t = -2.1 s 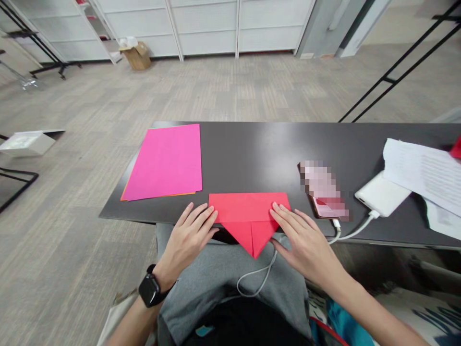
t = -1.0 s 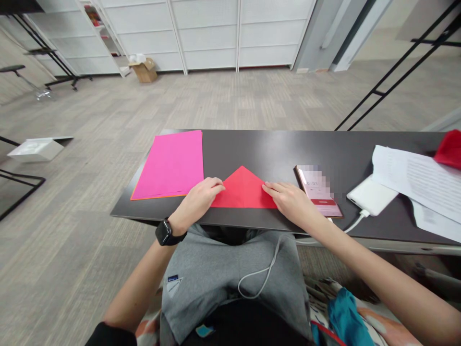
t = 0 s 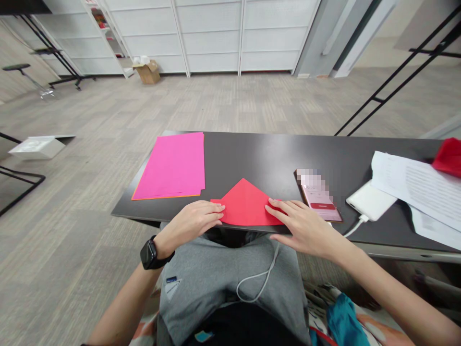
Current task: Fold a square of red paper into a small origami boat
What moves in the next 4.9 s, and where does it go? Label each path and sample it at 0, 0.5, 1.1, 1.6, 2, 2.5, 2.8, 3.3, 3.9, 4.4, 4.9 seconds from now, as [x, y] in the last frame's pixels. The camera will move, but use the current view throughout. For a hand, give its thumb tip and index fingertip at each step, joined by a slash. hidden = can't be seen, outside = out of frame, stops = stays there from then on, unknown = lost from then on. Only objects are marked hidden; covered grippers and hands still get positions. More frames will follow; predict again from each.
red folded paper: [244, 206] [244, 199] [244, 198] [244, 196] [244, 196] [245, 195] [245, 194] [247, 196] [247, 193] stops
left hand: [220, 224]/[225, 219] [219, 205]/[221, 204] [216, 201]/[214, 196] [215, 199]/[214, 192] [214, 196]/[213, 192] [216, 208]/[223, 204] [216, 202]/[220, 199] [218, 200]/[215, 187] [217, 199]/[211, 187] [216, 195]/[210, 189] [216, 194]/[209, 188]
right hand: [272, 234]/[264, 209] [273, 208]/[266, 209] [271, 202]/[266, 204] [269, 201]/[267, 201] [267, 213]/[265, 206] [270, 211]/[263, 205] [270, 209]/[264, 206] [270, 206]/[268, 197] [273, 205]/[275, 199] [277, 196]/[279, 190] [277, 196]/[279, 191]

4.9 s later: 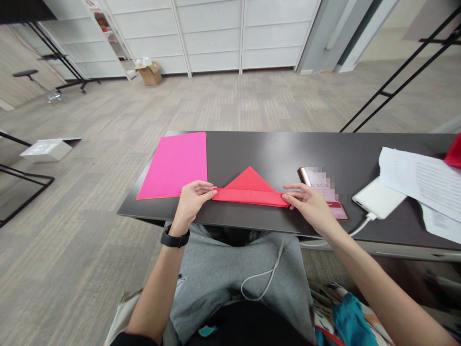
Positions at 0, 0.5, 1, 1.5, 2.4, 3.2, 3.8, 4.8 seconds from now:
left hand: [219, 193]/[212, 187] [219, 192]/[212, 187] [217, 191]/[214, 190] [214, 193]/[217, 190] [238, 218]/[248, 204] [238, 218]/[248, 205] [238, 220]/[248, 204] [211, 209]/[215, 201]
right hand: [281, 194]/[283, 189] [280, 195]/[283, 189] [282, 197]/[277, 192] [281, 202]/[266, 195] [278, 204]/[264, 200] [246, 225]/[243, 198] [278, 232]/[271, 206] [279, 227]/[269, 206]

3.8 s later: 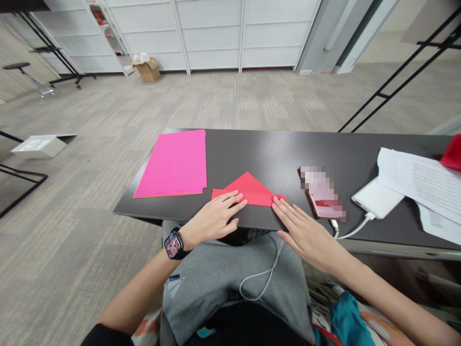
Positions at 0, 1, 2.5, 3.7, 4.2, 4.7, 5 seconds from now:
red folded paper: [249, 191] [248, 191] [252, 200] [246, 193] [242, 208] [238, 200] [234, 204]
left hand: [238, 220]/[248, 203] [211, 209]/[215, 200] [235, 202]/[234, 200] [232, 191]/[233, 186] [218, 209]/[238, 207] [257, 230]/[269, 212] [266, 236]/[272, 213]
right hand: [278, 232]/[271, 205] [279, 227]/[269, 205] [282, 206]/[278, 205] [279, 199]/[274, 198] [278, 211]/[271, 213] stops

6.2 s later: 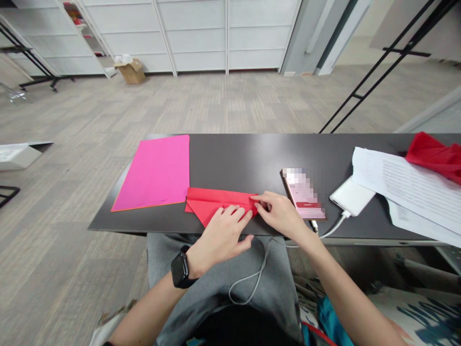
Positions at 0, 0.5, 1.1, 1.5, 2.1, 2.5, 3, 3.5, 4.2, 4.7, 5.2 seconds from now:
red folded paper: [220, 204] [217, 204] [217, 204] [217, 204] [217, 204] [219, 204] [219, 205] [226, 206] [227, 198] [228, 202] [230, 216]
left hand: [253, 236]/[253, 213] [250, 225]/[252, 216] [246, 226]/[252, 215] [246, 225]/[252, 215] [247, 227]/[254, 215] [245, 227]/[253, 215] [250, 239]/[254, 215] [216, 241]/[226, 221] [221, 189]/[225, 190] [223, 185]/[224, 176] [216, 230]/[229, 226]
right hand: [258, 204]/[250, 204] [262, 212]/[252, 210] [260, 212]/[260, 216] [260, 210]/[259, 214] [258, 208]/[255, 210] [265, 227]/[251, 218] [262, 222]/[253, 213] [253, 236]/[249, 216] [257, 201]/[253, 197] [256, 197]/[251, 199] [266, 218]/[257, 218]

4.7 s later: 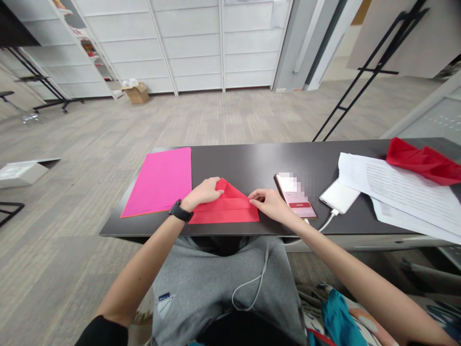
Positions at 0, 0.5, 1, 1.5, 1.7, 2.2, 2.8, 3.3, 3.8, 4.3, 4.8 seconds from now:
red folded paper: [227, 206] [229, 216] [230, 216] [236, 211] [230, 206] [229, 198] [229, 198] [224, 199] [225, 198] [226, 200] [220, 199]
left hand: [222, 190]/[223, 182] [217, 228]/[228, 224] [219, 213]/[225, 205] [220, 215]/[223, 217] [219, 208]/[222, 202] [217, 202]/[221, 187] [218, 202]/[221, 189] [194, 214]/[195, 210] [199, 208]/[197, 204] [199, 208]/[195, 201] [195, 205]/[195, 204]
right hand: [252, 200]/[248, 202] [261, 217]/[254, 218] [261, 216]/[253, 218] [262, 213]/[256, 214] [260, 208]/[255, 208] [259, 200]/[257, 192] [258, 210]/[249, 207] [251, 202]/[252, 211] [252, 203]/[252, 202] [253, 206]/[248, 199] [253, 199]/[245, 194]

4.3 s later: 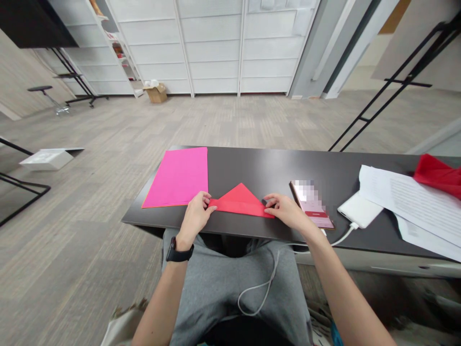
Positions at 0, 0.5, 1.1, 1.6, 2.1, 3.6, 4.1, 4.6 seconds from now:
red folded paper: [241, 202] [236, 200] [241, 212] [243, 213] [242, 213] [242, 217] [245, 213] [239, 203]
left hand: [213, 207]/[210, 200] [211, 203]/[211, 202] [211, 211]/[217, 214] [216, 205]/[214, 201] [212, 203]/[214, 203] [211, 228]/[216, 213] [214, 214]/[214, 216] [217, 207]/[214, 201]
right hand: [267, 210]/[262, 203] [268, 203]/[261, 198] [268, 209]/[256, 208] [270, 209]/[258, 208] [272, 208]/[260, 207] [273, 223]/[262, 210] [272, 228]/[267, 217] [271, 212]/[265, 212]

